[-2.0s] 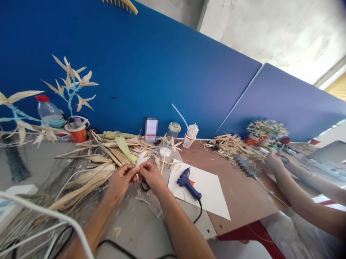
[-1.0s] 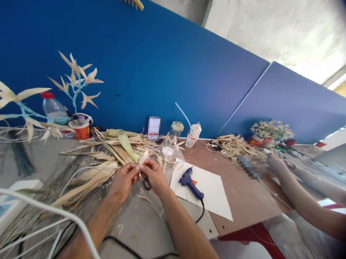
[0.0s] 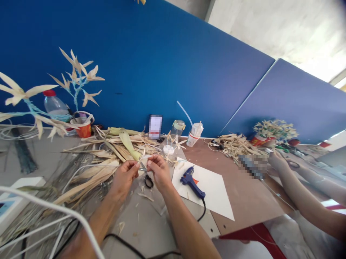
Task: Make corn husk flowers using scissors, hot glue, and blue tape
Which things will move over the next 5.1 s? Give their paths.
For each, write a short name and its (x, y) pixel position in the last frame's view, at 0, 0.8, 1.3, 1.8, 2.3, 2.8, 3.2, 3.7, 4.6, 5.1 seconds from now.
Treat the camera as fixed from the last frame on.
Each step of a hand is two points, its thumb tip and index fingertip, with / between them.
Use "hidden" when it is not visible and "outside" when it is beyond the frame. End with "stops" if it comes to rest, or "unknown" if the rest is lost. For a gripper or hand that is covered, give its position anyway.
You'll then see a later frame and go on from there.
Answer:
small pale corn husk flower: (143, 161) (147, 159) (147, 158) (146, 158) (146, 158) (147, 158) (146, 157) (143, 158) (130, 153) (128, 153)
left hand: (141, 163)/(138, 166) (144, 165)/(142, 166) (144, 166)/(143, 167) (143, 169)/(144, 167) (138, 167)/(141, 167) (139, 169)/(144, 169) (143, 168)/(146, 167) (144, 169)/(142, 169) (133, 162)/(131, 163) (129, 162)/(127, 163)
right hand: (147, 161)/(149, 160) (148, 158)/(149, 165) (148, 159)/(147, 164) (148, 160)/(146, 164) (142, 165)/(144, 166) (141, 165)/(143, 168) (143, 163)/(145, 166) (142, 166)/(143, 166) (157, 157)/(156, 155) (157, 163)/(151, 158)

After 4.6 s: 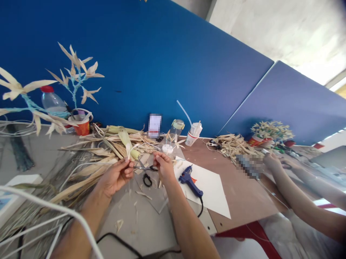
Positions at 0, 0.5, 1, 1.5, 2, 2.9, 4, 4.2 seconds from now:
small pale corn husk flower: (129, 152) (127, 152) (129, 153) (119, 154) (125, 155) (131, 155) (125, 153) (124, 152)
black-handled scissors: (147, 172) (147, 172) (147, 172) (147, 172) (147, 172) (147, 172) (163, 167) (164, 166)
right hand: (156, 156)/(155, 154) (155, 162)/(150, 157) (150, 164)/(148, 165) (159, 157)/(158, 154) (147, 163)/(146, 161) (142, 167)/(139, 164) (154, 169)/(152, 167) (152, 167)/(147, 164)

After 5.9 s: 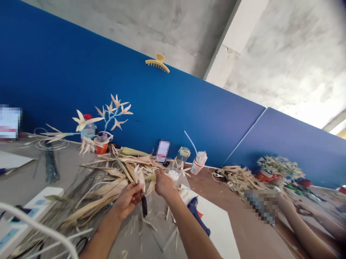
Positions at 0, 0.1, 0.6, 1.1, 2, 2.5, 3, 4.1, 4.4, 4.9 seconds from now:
black-handled scissors: (144, 200) (141, 202) (136, 190) (145, 190) (163, 199) (169, 198) (165, 198) (160, 201) stops
broad yellow-green corn husk: (151, 177) (151, 177) (139, 139) (132, 152) stops
left hand: (144, 184)/(141, 187) (144, 184)/(141, 187) (143, 184)/(139, 188) (144, 181)/(139, 185) (151, 187)/(145, 190) (149, 184)/(141, 188) (148, 184)/(143, 188) (147, 183)/(141, 184) (148, 183)/(141, 184) (149, 185)/(143, 187)
right hand: (158, 184)/(154, 173) (158, 183)/(153, 174) (151, 146)/(148, 144) (153, 179)/(149, 177) (146, 207)/(144, 201) (148, 204)/(148, 194) (146, 209)/(146, 198) (144, 207)/(142, 203) stops

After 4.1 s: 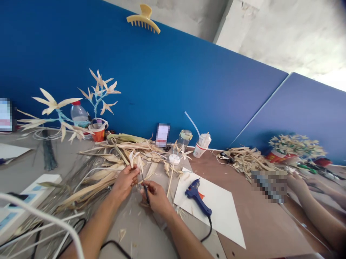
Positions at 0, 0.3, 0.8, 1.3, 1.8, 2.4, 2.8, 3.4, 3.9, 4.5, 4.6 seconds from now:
small pale corn husk flower: (135, 160) (135, 160) (138, 160) (139, 160) (138, 160) (138, 162) (145, 165) (145, 165) (146, 164) (140, 162) (140, 161)
black-handled scissors: (145, 187) (145, 187) (145, 186) (147, 185) (148, 186) (159, 180) (164, 180) (164, 180) (164, 180) (161, 183) (161, 184)
left hand: (142, 167)/(136, 168) (143, 167)/(137, 169) (145, 169)/(139, 172) (145, 171)/(139, 173) (144, 171)/(139, 172) (145, 170)/(139, 171) (150, 173)/(145, 174) (150, 176)/(145, 175) (150, 173)/(145, 176) (145, 170)/(142, 174) (146, 169)/(142, 173)
right hand: (140, 191)/(139, 187) (140, 191)/(140, 187) (141, 189)/(141, 185) (141, 190)/(141, 185) (141, 189)/(142, 186) (159, 186)/(161, 174) (151, 179)/(149, 181) (173, 170)/(171, 174) (170, 169)/(167, 168) (157, 187)/(161, 181) (156, 188)/(160, 182)

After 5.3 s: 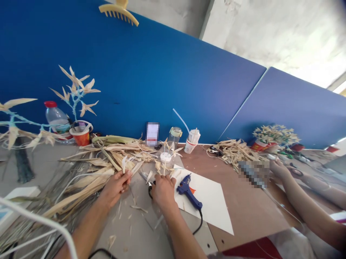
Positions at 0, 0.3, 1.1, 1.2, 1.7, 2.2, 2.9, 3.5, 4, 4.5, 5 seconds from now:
small pale corn husk flower: (126, 165) (127, 165) (129, 163) (129, 163) (131, 163) (132, 164) (132, 166) (120, 161) stops
black-handled scissors: (149, 185) (149, 183) (147, 170) (150, 169) (155, 169) (156, 169) (150, 172) (147, 180) (142, 186) (141, 188) (139, 189)
left hand: (134, 171)/(128, 178) (133, 171)/(129, 177) (133, 170)/(130, 176) (134, 171)/(131, 176) (136, 173)/(133, 177) (137, 174)/(133, 176) (137, 173)/(133, 177) (129, 168)/(124, 173) stops
right hand: (155, 186)/(155, 182) (155, 191)/(154, 187) (154, 177)/(148, 175) (157, 176)/(150, 171) (151, 174)/(152, 166) (151, 175)/(155, 167) (145, 178)/(150, 170) (144, 183)/(144, 179) (142, 190)/(139, 189) (140, 193)/(138, 191) (140, 193)/(138, 192)

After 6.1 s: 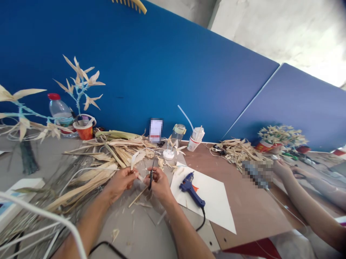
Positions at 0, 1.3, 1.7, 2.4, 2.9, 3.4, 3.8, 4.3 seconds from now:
small pale corn husk flower: (136, 160) (117, 156) (117, 156) (117, 156) (118, 157) stops
black-handled scissors: (151, 174) (145, 187) stops
left hand: (142, 173)/(138, 175) (129, 162)/(124, 163) stops
right hand: (144, 180)/(148, 170) (139, 195)/(141, 193) (139, 193)/(142, 194) (140, 194)/(139, 193) (142, 194)/(139, 195) stops

